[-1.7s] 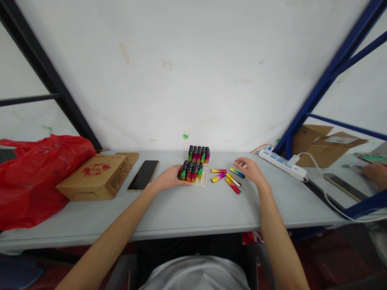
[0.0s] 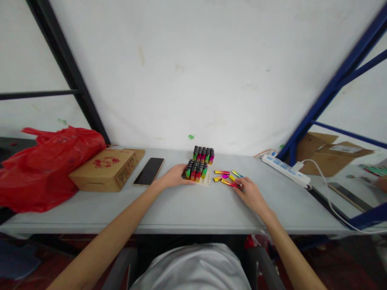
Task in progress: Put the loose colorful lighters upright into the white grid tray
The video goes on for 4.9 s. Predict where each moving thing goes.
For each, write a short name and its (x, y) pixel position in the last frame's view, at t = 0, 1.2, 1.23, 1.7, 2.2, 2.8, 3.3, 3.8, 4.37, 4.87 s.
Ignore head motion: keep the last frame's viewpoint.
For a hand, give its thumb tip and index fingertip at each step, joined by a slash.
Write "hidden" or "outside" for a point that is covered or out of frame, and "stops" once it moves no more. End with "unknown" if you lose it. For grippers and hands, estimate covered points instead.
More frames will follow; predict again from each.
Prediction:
silver and yellow lighter: (230, 184) (222, 160) (218, 162) (205, 172) (212, 170) (212, 170) (204, 174) stops
purple and yellow lighter: (221, 178) (221, 178) (221, 178) (221, 178) (221, 178) (221, 178) (221, 178) (221, 178) (218, 176) (221, 164)
right hand: (234, 186)/(232, 183) (222, 151)/(219, 152) (219, 152)/(216, 154) (204, 168)/(213, 179) (207, 168)/(213, 176) (207, 167)/(208, 172) (203, 172)/(207, 176) (211, 168)/(215, 175) (224, 177)/(221, 175) (226, 163)/(225, 159)

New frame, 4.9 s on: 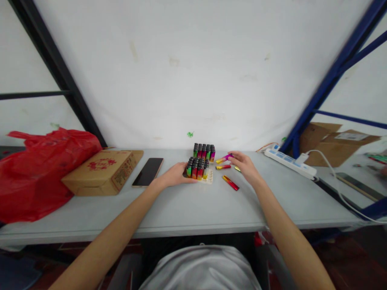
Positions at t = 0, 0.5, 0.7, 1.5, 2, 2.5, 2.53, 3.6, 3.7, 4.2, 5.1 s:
purple and yellow lighter: (224, 159) (226, 162) (222, 166) (216, 172) (208, 174) (206, 172) (206, 172) (204, 176) stops
blue and yellow lighter: (238, 169) (238, 169) (238, 169) (238, 169) (238, 169) (238, 169) (238, 169) (237, 166) (232, 167) (226, 164) (227, 167)
right hand: (228, 158)/(228, 155) (217, 158)/(220, 167) (213, 162)/(222, 173) (212, 166)/(215, 175) (207, 171)/(214, 178) (204, 176)/(211, 178) (203, 177)/(211, 179) (231, 163)/(228, 166) (228, 164)/(226, 166) (226, 159)/(221, 159) (219, 165)/(222, 173)

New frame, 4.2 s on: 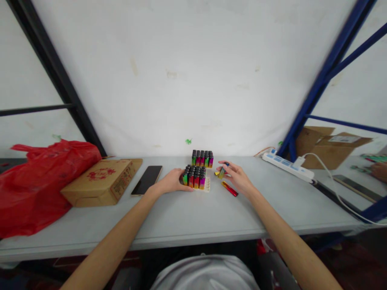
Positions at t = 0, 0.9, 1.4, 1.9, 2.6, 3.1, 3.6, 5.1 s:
blue and yellow lighter: (223, 170) (224, 174) (215, 174) (212, 176) stops
red and yellow lighter: (218, 173) (218, 173) (218, 173) (218, 173) (218, 173) (221, 171) (227, 168) (214, 180)
right hand: (224, 166)/(219, 165) (217, 171)/(220, 179) (212, 172)/(217, 178) (210, 175)/(214, 180) (227, 171)/(223, 168) (224, 172)/(224, 171) (228, 159)/(226, 162) (211, 178)/(217, 184)

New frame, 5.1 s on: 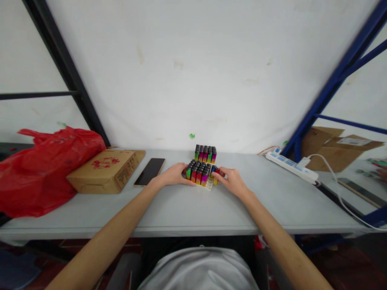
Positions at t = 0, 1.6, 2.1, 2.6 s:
red and yellow lighter: hidden (230, 159) (227, 166) (227, 164)
right hand: (213, 173)/(219, 179) (228, 154)/(230, 161) (221, 162)/(227, 173) (224, 162)/(223, 170)

